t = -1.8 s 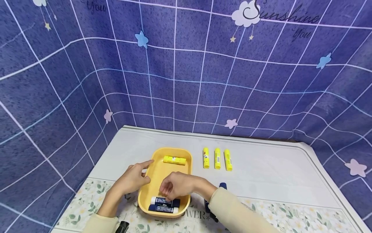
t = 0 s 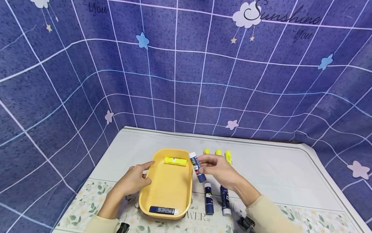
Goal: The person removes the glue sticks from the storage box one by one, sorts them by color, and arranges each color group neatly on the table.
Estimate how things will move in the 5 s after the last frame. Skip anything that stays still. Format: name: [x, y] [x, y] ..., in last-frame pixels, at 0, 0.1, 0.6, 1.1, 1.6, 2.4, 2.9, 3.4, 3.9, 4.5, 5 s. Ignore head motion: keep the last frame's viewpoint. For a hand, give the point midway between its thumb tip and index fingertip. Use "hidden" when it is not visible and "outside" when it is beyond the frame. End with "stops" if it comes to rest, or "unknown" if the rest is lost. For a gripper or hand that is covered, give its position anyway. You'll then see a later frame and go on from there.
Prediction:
dark blue glue stick: [198, 167] [204, 167] [227, 170] [242, 190] [241, 197] stops
right hand: [195, 166] [200, 166] [225, 169] [239, 188] [239, 196] [239, 169] [210, 161] [188, 169] [166, 192] [158, 206] [157, 210]

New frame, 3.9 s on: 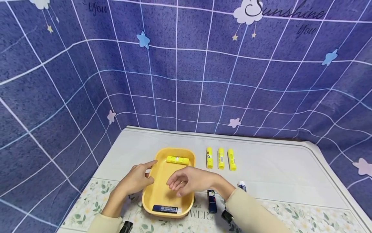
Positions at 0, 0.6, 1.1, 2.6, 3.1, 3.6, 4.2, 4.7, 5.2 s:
dark blue glue stick: [167, 209] [167, 209] [167, 209] [190, 170] [217, 168] [242, 174] [261, 193] [260, 198] [260, 198]
right hand: [169, 191] [161, 204] [159, 208] [184, 166] [212, 162] [238, 169] [257, 188] [255, 191] [257, 191]

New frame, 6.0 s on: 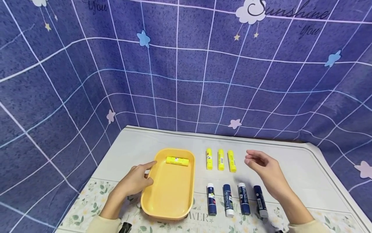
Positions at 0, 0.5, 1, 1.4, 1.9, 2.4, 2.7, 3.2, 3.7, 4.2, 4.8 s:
yellow glue stick: [178, 161] [178, 161] [178, 161] [178, 161] [175, 160] [175, 161] [175, 160] [173, 163] [171, 168] [168, 171] [176, 159]
right hand: [242, 156] [207, 145] [187, 148] [176, 154] [171, 156] [172, 156] [172, 158] [172, 163] [168, 167] [163, 170] [173, 157]

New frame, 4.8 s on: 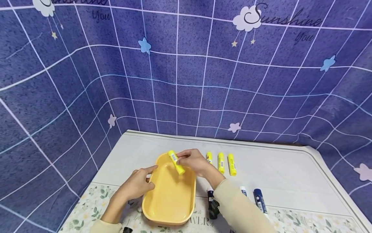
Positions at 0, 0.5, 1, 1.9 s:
yellow glue stick: [176, 162] [204, 147] [238, 148] [245, 163]
right hand: [173, 160] [201, 145] [235, 147] [243, 162]

